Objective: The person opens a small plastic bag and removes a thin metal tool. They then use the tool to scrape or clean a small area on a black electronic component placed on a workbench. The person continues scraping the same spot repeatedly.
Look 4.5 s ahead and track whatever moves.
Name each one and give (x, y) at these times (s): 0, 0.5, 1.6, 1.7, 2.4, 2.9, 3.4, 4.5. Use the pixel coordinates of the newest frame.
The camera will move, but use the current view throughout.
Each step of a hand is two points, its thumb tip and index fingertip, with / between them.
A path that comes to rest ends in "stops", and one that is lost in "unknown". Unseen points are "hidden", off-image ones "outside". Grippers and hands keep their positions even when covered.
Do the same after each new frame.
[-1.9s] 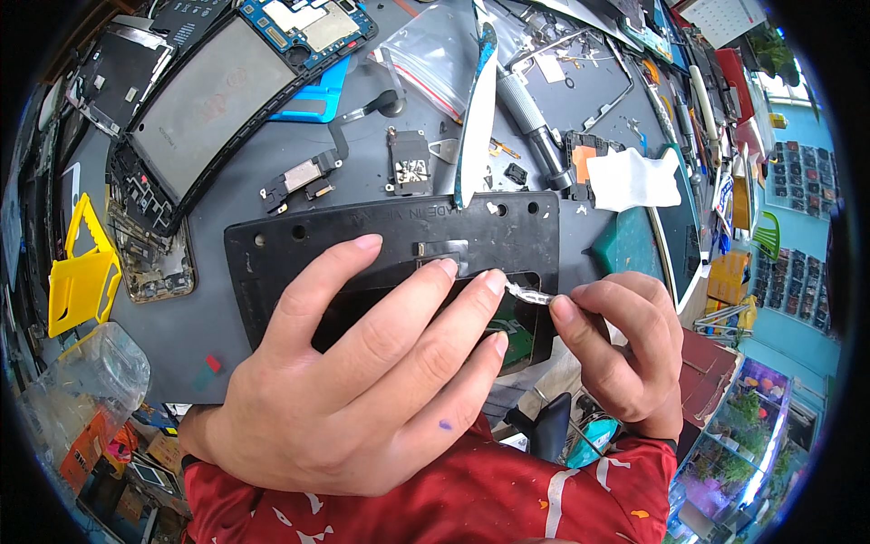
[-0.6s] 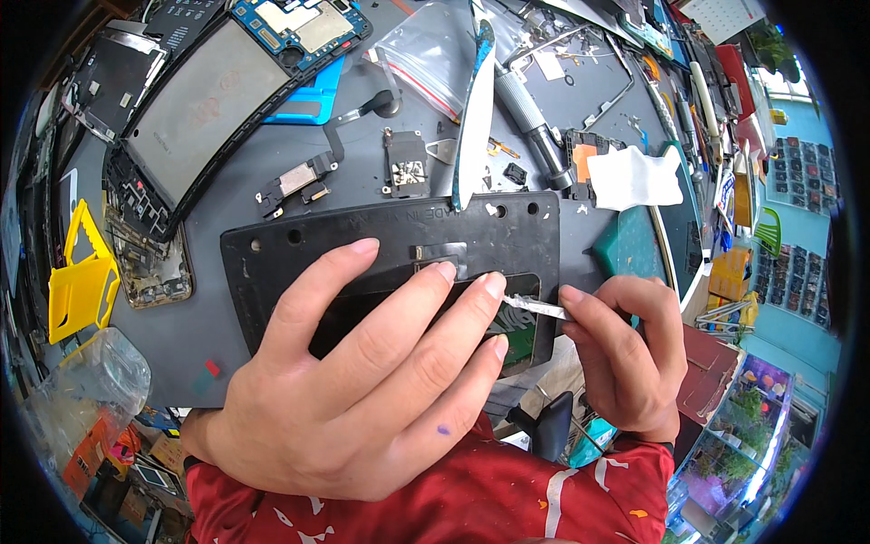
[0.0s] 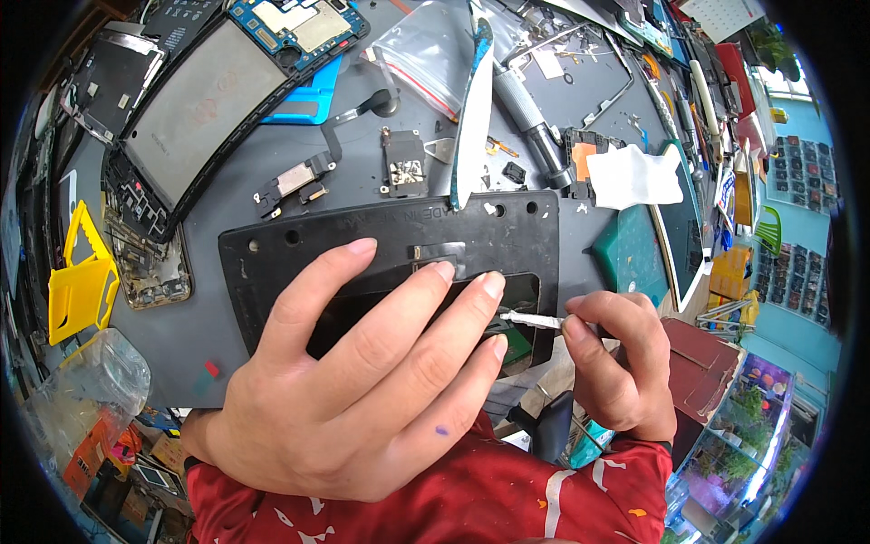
thin metal tweezers with white-wrapped tip: (549, 322) (564, 304) (546, 296) (546, 297) (542, 300) (538, 307) stops
right hand: (558, 349)/(562, 328) (577, 316)/(579, 281) (557, 329)/(553, 292) (561, 323)/(559, 287) (561, 326)/(553, 285) (559, 333)/(537, 310) (558, 339)/(539, 315) (562, 325)/(559, 290)

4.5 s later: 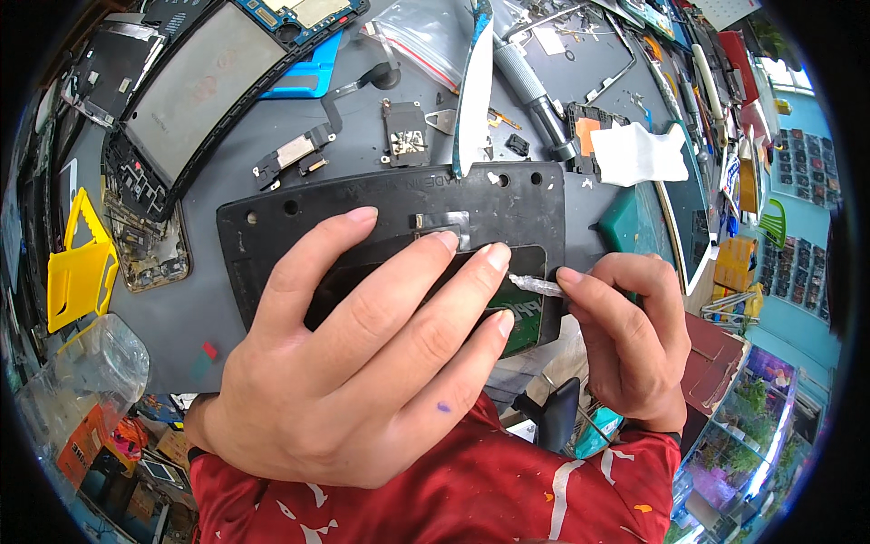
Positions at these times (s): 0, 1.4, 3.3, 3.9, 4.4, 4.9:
thin metal tweezers with white-wrapped tip: (549, 288) (546, 295) (541, 319) stops
right hand: (569, 307)/(566, 267) (568, 325)/(563, 284) (563, 358)/(542, 323) (547, 344)/(555, 290) (556, 341)/(544, 302) (572, 354)/(547, 312)

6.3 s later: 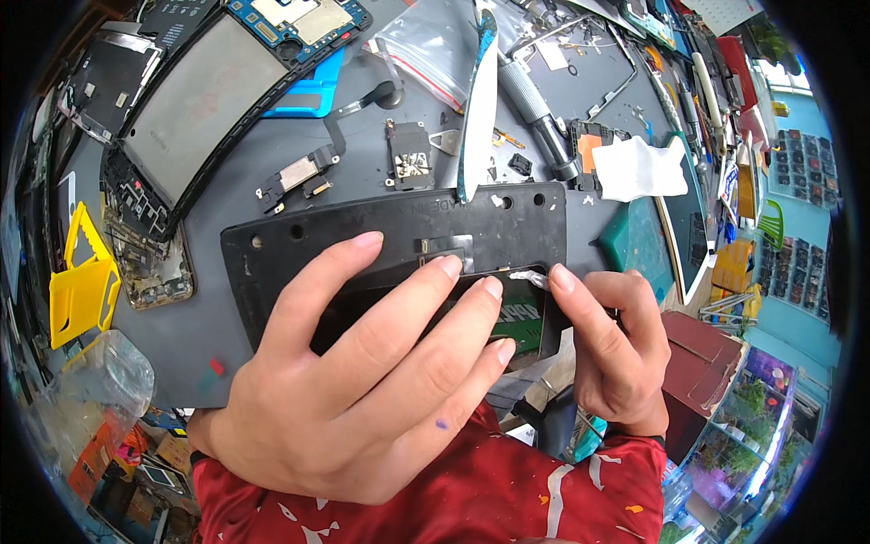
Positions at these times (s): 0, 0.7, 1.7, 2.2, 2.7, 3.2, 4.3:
thin metal tweezers with white-wrapped tip: (541, 280) (536, 291) (559, 302) (583, 309) (544, 286) stops
right hand: (568, 329)/(545, 268) (556, 348)/(536, 296) (571, 329)/(567, 288) (592, 326)/(598, 296) (569, 322)/(553, 267) (566, 324)/(550, 263) (567, 320)/(553, 259)

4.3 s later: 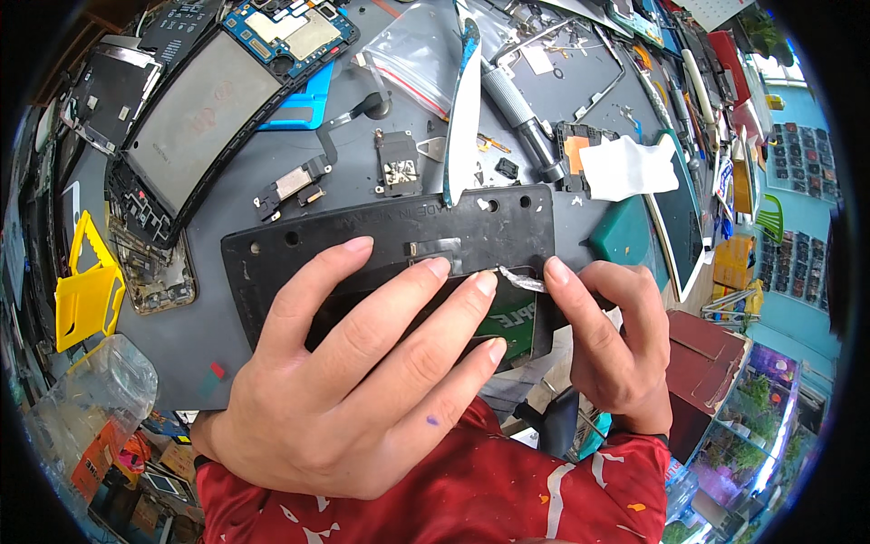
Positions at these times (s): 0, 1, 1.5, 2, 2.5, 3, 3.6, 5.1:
thin metal tweezers with white-wrapped tip: (536, 286) (535, 292) (536, 296) (540, 304) (541, 305) (548, 312) (624, 281) (522, 291)
left hand: (432, 370)/(478, 356) (430, 371)/(478, 356) (432, 372)/(478, 359) (433, 374)/(473, 360) (432, 374)/(476, 357) (426, 370)/(474, 352) (432, 373)/(478, 353) (453, 379)/(466, 350)
right hand: (561, 321)/(544, 261) (555, 319)/(542, 282) (557, 333)/(544, 289) (554, 338)/(552, 297) (540, 327)/(550, 307) (549, 332)/(554, 331) (621, 294)/(639, 295) (551, 321)/(521, 279)

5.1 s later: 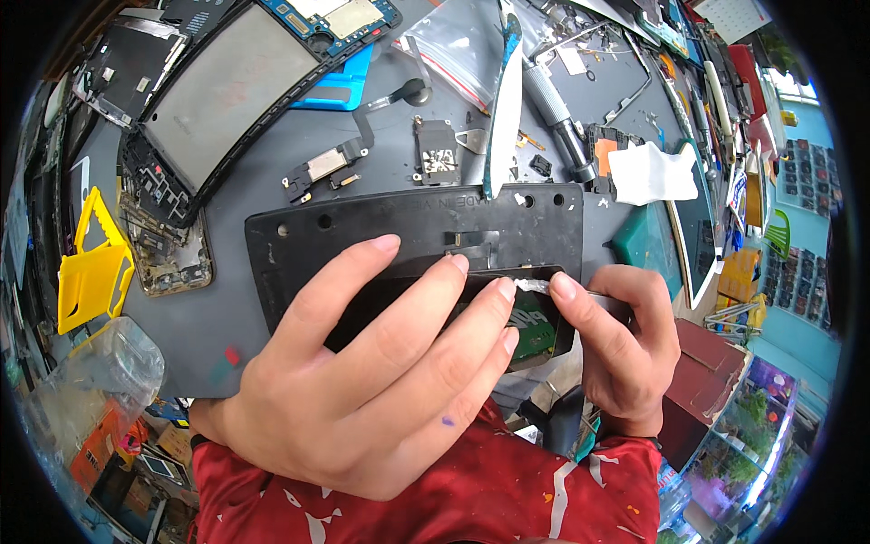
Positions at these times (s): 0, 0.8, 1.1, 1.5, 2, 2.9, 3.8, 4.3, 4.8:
thin metal tweezers with white-wrapped tip: (544, 287) (557, 299) (558, 302) (572, 300) (566, 301) (562, 318) (559, 280) (557, 287) (558, 287)
left hand: (474, 373)/(489, 344) (471, 359)/(492, 346) (466, 355)/(502, 347) (470, 352)/(500, 341) (462, 356)/(497, 342) (466, 355)/(499, 344) (449, 355)/(499, 342) stops
right hand: (568, 320)/(547, 275) (574, 322)/(544, 303) (576, 328)/(543, 307) (572, 342)/(553, 303) (575, 321)/(582, 272) (571, 335)/(576, 318) (576, 324)/(568, 269) (565, 330)/(566, 285) (570, 325)/(571, 284)

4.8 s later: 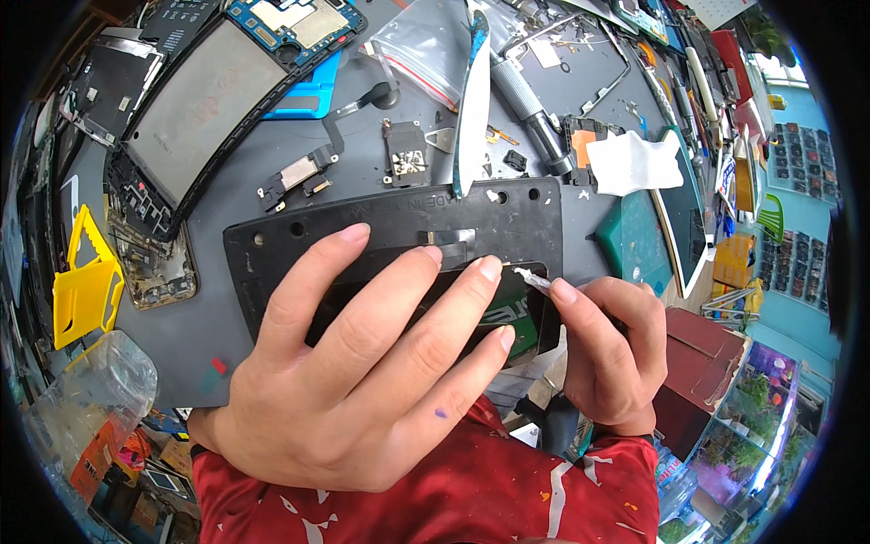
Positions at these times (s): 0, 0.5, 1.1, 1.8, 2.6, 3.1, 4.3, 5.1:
thin metal tweezers with white-wrapped tip: (544, 284) (546, 292) (544, 296) (552, 305) (549, 284) (551, 282) (559, 275) (564, 266)
left hand: (431, 360)/(478, 344) (435, 357)/(478, 344) (454, 360)/(482, 342) (456, 358)/(482, 342) (453, 358)/(484, 342) (451, 359)/(486, 340) (449, 364)/(487, 338) (453, 358)/(488, 333)
right hand: (558, 321)/(555, 281) (563, 314)/(561, 280) (566, 337)/(552, 294) (564, 324)/(570, 300) (557, 315)/(562, 274) (562, 314)/(564, 267) (577, 284)/(573, 244) (578, 270)/(581, 232)

